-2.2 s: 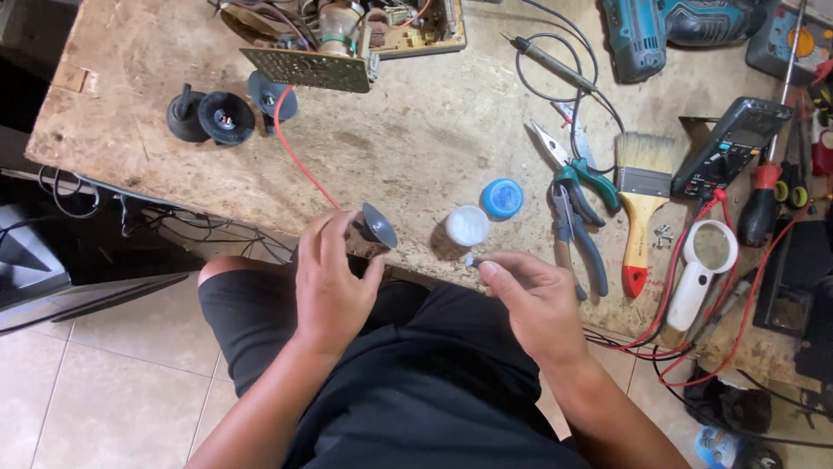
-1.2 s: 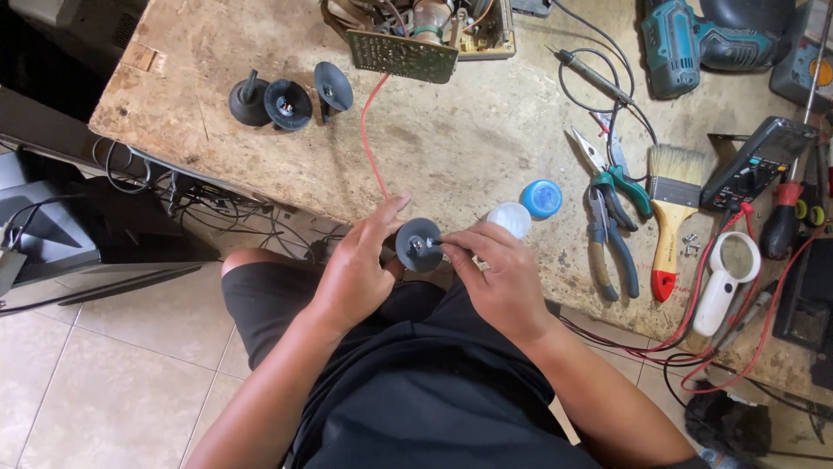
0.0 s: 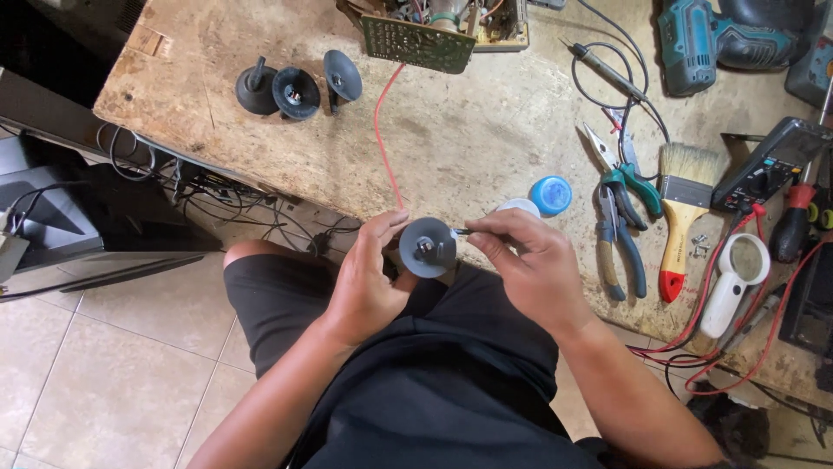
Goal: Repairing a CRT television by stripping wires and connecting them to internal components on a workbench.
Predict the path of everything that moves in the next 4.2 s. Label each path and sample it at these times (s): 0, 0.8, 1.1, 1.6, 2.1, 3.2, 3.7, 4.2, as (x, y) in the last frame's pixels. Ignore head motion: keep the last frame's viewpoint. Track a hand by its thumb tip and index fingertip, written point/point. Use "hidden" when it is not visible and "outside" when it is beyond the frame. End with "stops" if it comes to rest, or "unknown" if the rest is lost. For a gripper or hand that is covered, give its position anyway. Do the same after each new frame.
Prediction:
gray rubber anode cap with red wire: (427, 248) (394, 212) (417, 183) stops
small thin applicator tool: (471, 232) (591, 29) outside outside outside outside outside outside
left hand: (423, 258)/(403, 210) (395, 233)/(368, 214) (420, 207)/(393, 190) (416, 199)/(400, 195) stops
right hand: (472, 233)/(469, 224) (580, 45)/(574, 26) outside outside outside outside outside outside

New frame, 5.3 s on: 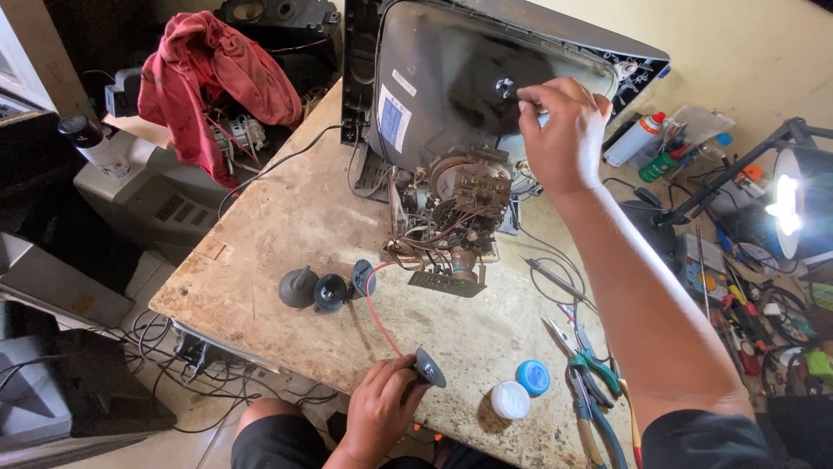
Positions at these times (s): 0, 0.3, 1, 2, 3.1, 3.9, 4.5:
small thin applicator tool: (523, 96) (525, 93) (546, 103) (763, 369) hidden hidden hidden
small white plastic jar: (509, 400) (509, 400) (509, 400) (509, 400) (509, 399) (527, 415) (551, 440)
blue jar lid: (532, 378) (532, 378) (532, 378) (532, 378) (531, 397) (549, 414) (561, 439)
left hand: (430, 383)/(415, 378) (430, 383)/(415, 378) (430, 382)/(412, 380) (430, 372)/(417, 368) (510, 428)/(501, 378) (534, 437)/(519, 393) (552, 463)/(570, 439)
right hand: (524, 105)/(518, 95) (532, 97)/(524, 89) (557, 110)/(549, 98) (766, 387)/(776, 381) (540, 419)/(534, 381) (557, 446)/(550, 396) (567, 434)/(550, 432)

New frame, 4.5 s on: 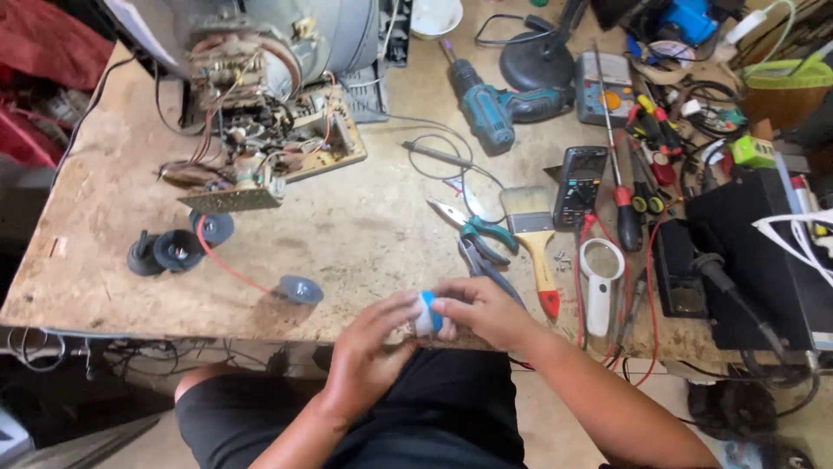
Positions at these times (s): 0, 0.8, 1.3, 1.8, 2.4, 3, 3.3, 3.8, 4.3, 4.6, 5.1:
gray rubber anode cap with red wire: (299, 289) (300, 286) (145, 271) outside outside outside outside outside outside outside outside
small white plastic jar: (423, 315) (398, 291) (386, 283) stops
blue jar lid: (433, 311) (405, 285) (385, 276) stops
black multimeter probe with cable: (437, 154) (437, 154) (433, 152) (439, 118) outside outside outside outside outside outside outside
left hand: (417, 337)/(420, 310) (307, 319)/(312, 291) (135, 283)/(120, 279) outside outside outside outside outside outside outside outside
right hand: (433, 305)/(424, 309) (401, 306)/(404, 265) (438, 162)/(439, 148) (446, 127)/(443, 120) outside outside outside outside outside outside outside

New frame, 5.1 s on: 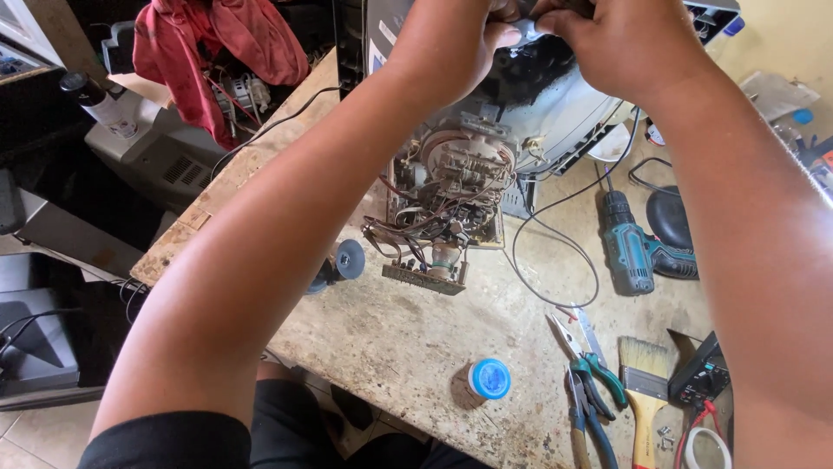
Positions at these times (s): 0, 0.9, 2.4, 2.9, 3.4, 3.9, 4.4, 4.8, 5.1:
gray rubber anode cap with red wire: (526, 29) (528, 24) (531, 26) (529, 24) (530, 21) (525, 28) (524, 30) (514, 54) (512, 54)
black multimeter probe with cable: (573, 7) (594, 66) (583, 60) (572, 57) (558, 52) (570, 76) outside outside (551, 11)
left hand: (518, 30)/(504, 40) (518, 21)/(509, 37) (518, 23)/(518, 28) (514, 19)/(517, 34) (509, 24)/(508, 28) (496, 37)/(506, 41) (501, 43)/(505, 41) (490, 44)/(498, 36) (492, 42)/(497, 29)
right hand: (547, 19)/(541, 13) (570, 65)/(573, 54) (562, 59)/(565, 53) (561, 54)/(562, 51) (555, 52)/(564, 47) (572, 65)/(578, 71) (545, 14)/outside (526, 41)/(522, 3) (519, 45)/(520, 28)

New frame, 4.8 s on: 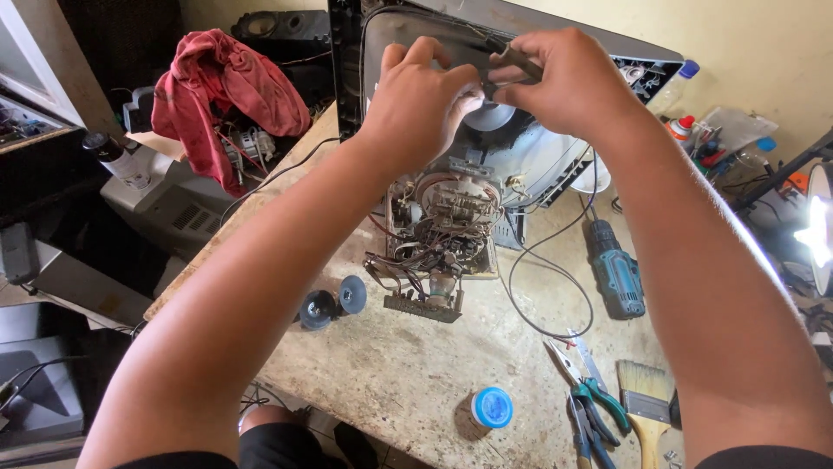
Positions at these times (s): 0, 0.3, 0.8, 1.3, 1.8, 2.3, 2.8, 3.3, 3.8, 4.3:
black multimeter probe with cable: (521, 60) (518, 73) (507, 95) (505, 105) (500, 100) (522, 96) (524, 104) (509, 117) (497, 101) (498, 96)
left hand: (469, 100)/(475, 94) (470, 98)/(474, 87) outside outside outside (479, 104)/(457, 112) (477, 120)/(481, 91) (471, 104)/(474, 109) (450, 52)/(427, 18) (276, 173)/(264, 150)
right hand: (498, 98)/(492, 68) (493, 101)/(493, 87) (494, 105)/(492, 90) (484, 115)/(489, 90) (477, 113)/(489, 79) (482, 113)/(503, 111) (478, 121)/(511, 139) (496, 123)/(498, 136) (469, 122)/(480, 87) (481, 117)/(484, 79)

